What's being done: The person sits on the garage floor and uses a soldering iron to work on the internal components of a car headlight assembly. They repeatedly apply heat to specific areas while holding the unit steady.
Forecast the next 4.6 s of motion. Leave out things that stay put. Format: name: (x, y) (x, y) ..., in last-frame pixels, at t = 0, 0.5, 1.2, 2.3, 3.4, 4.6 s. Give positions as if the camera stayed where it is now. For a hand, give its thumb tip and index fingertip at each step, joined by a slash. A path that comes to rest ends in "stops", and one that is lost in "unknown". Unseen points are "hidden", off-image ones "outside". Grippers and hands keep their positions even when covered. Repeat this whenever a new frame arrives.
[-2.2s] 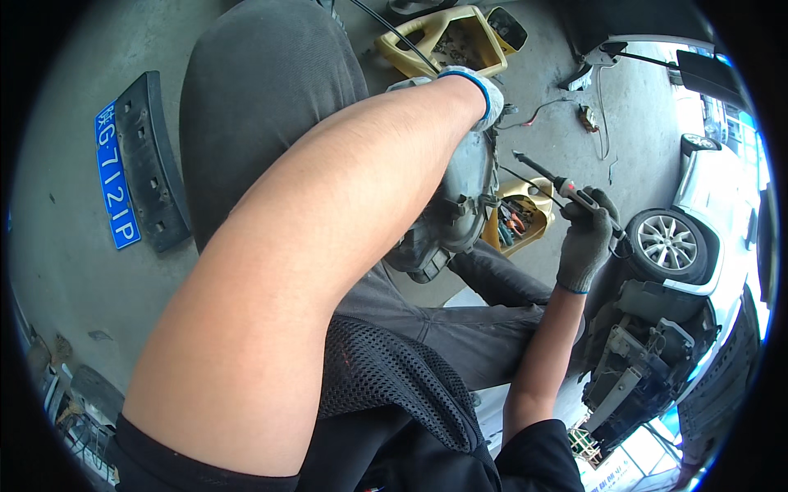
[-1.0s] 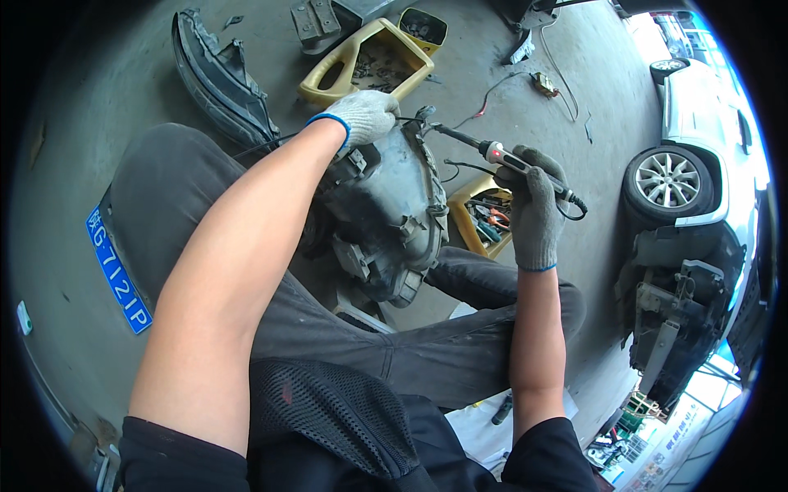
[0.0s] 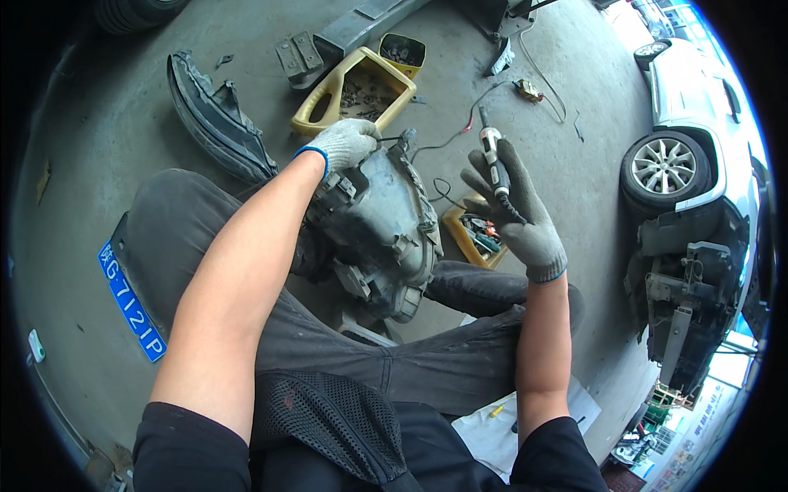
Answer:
soldering iron: (491, 145) (471, 174) (442, 201) (439, 180) (418, 171) (447, 155)
silver-grey headlight assembly: (382, 224) (382, 224) (382, 224) (367, 222) (336, 222) (361, 222)
thin black plastic welding rod: (388, 138) (387, 141) (383, 140) (323, 127) hidden hidden
left hand: (376, 145)/(375, 143) (376, 145)/(373, 143) (369, 147)/(369, 148) (319, 133)/(309, 131) (333, 137)/(336, 141) (325, 150)/(328, 150)
right hand: (497, 227)/(499, 143) (488, 207)/(483, 187) (443, 219)/(448, 227) (431, 189)/(432, 200) (405, 197)/(418, 201) (433, 167)/(447, 176)

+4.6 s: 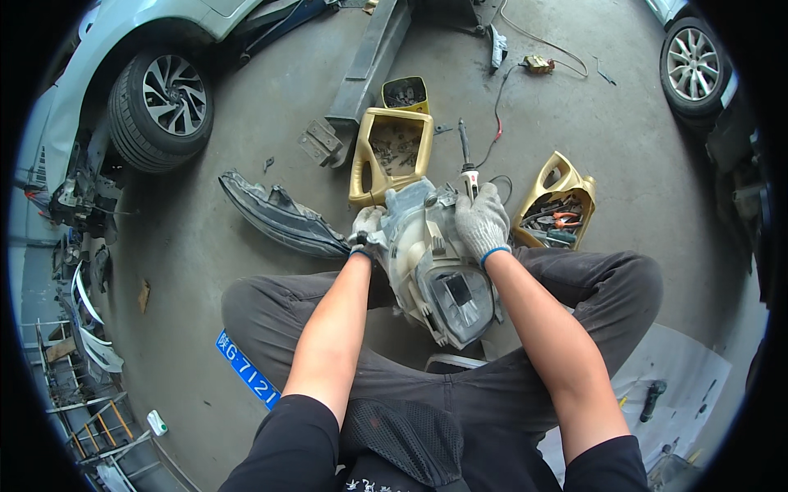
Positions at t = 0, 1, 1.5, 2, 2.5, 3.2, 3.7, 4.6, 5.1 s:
soldering iron: (469, 177) (486, 176) (417, 199) (381, 214) (380, 197) (387, 255) (390, 249) (396, 239) (400, 239)
thin black plastic welding rod: hidden (312, 147) (234, 260) (234, 242) (245, 281) (343, 234) (345, 231) (352, 228) (357, 225)
left hand: (375, 210)/(379, 209) (302, 163)/(306, 157) (317, 241)/(323, 237) (323, 250)/(324, 238) (323, 243)/(330, 242) (327, 247)/(332, 243) (330, 248)/(335, 246) (333, 247)/(342, 240) (343, 246)/(348, 240)
right hand: (460, 195)/(480, 195) (475, 187)/(496, 186) (442, 227)/(442, 207) (414, 257)/(397, 222) (392, 249)/(388, 205) (401, 276)/(399, 247) (405, 271)/(400, 244) (412, 249)/(416, 226) (416, 249)/(419, 226)

